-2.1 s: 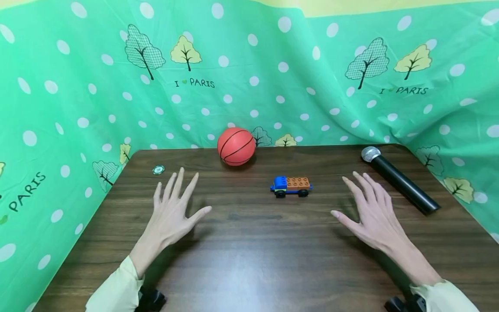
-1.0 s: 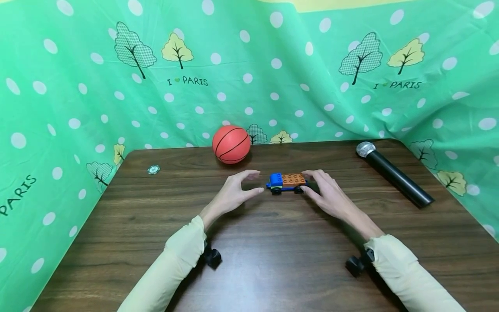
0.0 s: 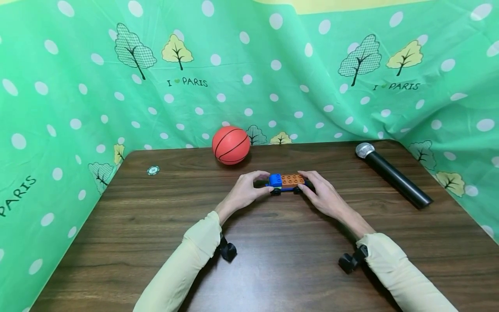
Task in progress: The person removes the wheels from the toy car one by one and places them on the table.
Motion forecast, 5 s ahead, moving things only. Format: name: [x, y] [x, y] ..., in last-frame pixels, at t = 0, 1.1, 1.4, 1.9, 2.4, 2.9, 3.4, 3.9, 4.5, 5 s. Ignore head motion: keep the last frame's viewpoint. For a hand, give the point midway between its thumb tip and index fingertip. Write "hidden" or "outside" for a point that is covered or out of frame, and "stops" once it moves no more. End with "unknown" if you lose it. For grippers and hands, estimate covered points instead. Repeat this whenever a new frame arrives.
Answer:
blue and orange toy car: [286, 182] [285, 182] [284, 181] [284, 180] [279, 181] [273, 186] [271, 189] [272, 184] [272, 189] [273, 190]
black toy wheel: [297, 191] [295, 191] [295, 191] [295, 190] [292, 191] [285, 192] [283, 193] hidden hidden hidden
black toy wheel: [276, 192] [273, 191] [273, 191] [270, 190] [267, 191] [260, 201] [261, 206] [271, 203] [282, 205] [283, 206]
right hand: [307, 179] [305, 181] [305, 181] [306, 180] [302, 180] [293, 182] [292, 181] [291, 179] [287, 174] [286, 175]

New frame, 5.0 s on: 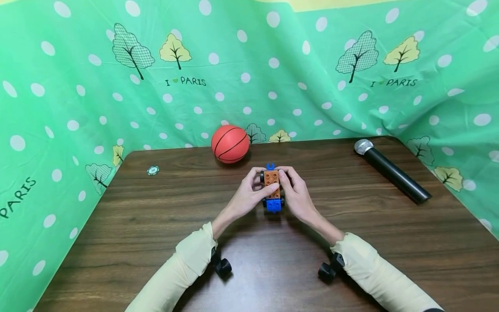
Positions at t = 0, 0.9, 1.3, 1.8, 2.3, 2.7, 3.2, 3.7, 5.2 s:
blue and orange toy car: [272, 187] [272, 189] [272, 190] [273, 192] [273, 190] [274, 189] [267, 188] [263, 185] [260, 185]
black toy wheel: hidden hidden hidden hidden hidden hidden [286, 286] [285, 250] [295, 206]
black toy wheel: [282, 203] [283, 205] [283, 206] [284, 207] [283, 204] [284, 203] [278, 199] [273, 195] [271, 195]
left hand: [281, 180] [282, 182] [282, 183] [283, 183] [283, 181] [282, 180] [275, 178] [270, 175] [267, 175]
right hand: [284, 172] [287, 174] [287, 175] [288, 176] [288, 174] [291, 173] [290, 179] [287, 261] [301, 205]

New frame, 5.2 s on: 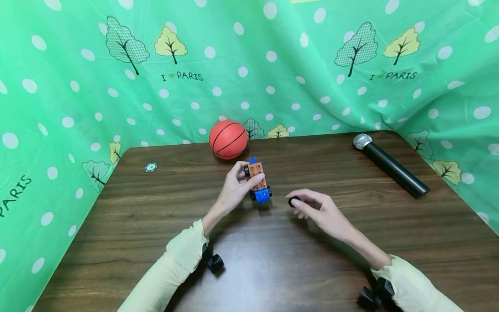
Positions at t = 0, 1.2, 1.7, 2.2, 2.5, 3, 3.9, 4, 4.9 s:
black toy wheel: [294, 202] [296, 176] [298, 170] stops
right hand: [300, 201] [303, 177] [305, 169] [305, 169] [305, 168] [304, 168] [283, 192] [280, 195] [277, 190]

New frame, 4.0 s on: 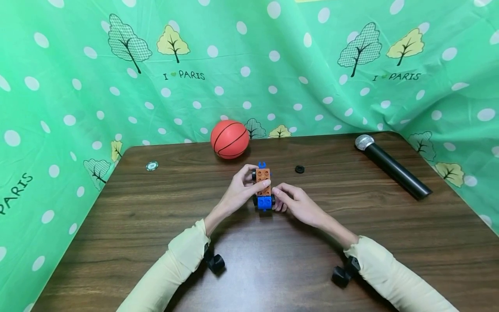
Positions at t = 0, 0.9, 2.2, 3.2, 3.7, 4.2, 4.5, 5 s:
blue and orange toy car: [264, 186] [264, 181] [264, 179] stops
black toy wheel: [274, 199] [274, 195] [273, 193] hidden hidden hidden hidden [276, 190]

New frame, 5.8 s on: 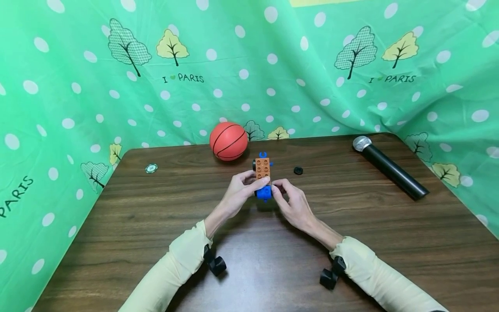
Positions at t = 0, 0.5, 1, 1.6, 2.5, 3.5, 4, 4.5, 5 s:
blue and orange toy car: [263, 177] [259, 176] [260, 177] [260, 178] [259, 178] [259, 179] [259, 179] [268, 190] [268, 189]
black toy wheel: [274, 189] [274, 189] [285, 184] [299, 179] [312, 170] stops
left hand: [275, 178] [271, 177] [271, 179] [271, 179] [270, 180] [269, 182] [270, 181] [278, 193] [273, 187]
right hand: [281, 188] [279, 189] [289, 185] [304, 180] [318, 169] [314, 169] [317, 166] [284, 168] [284, 176]

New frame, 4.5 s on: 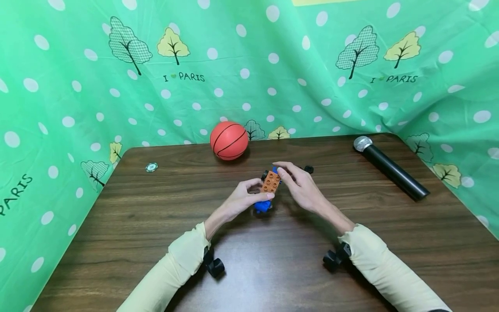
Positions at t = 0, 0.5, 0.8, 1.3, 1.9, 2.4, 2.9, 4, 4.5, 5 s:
blue and orange toy car: [268, 190] [268, 188] [263, 184] [257, 185] [260, 188] [264, 193] stops
black toy wheel: hidden hidden [256, 173] [262, 168] [268, 173] [273, 177] hidden [276, 181] [278, 178] [282, 181]
left hand: [278, 193] [273, 186] [262, 175] [264, 174] [269, 178] [272, 182] stops
right hand: [285, 168] [285, 176] [286, 183] [276, 197] [282, 184] [281, 174] [278, 176] [281, 179] [283, 177] [289, 181]

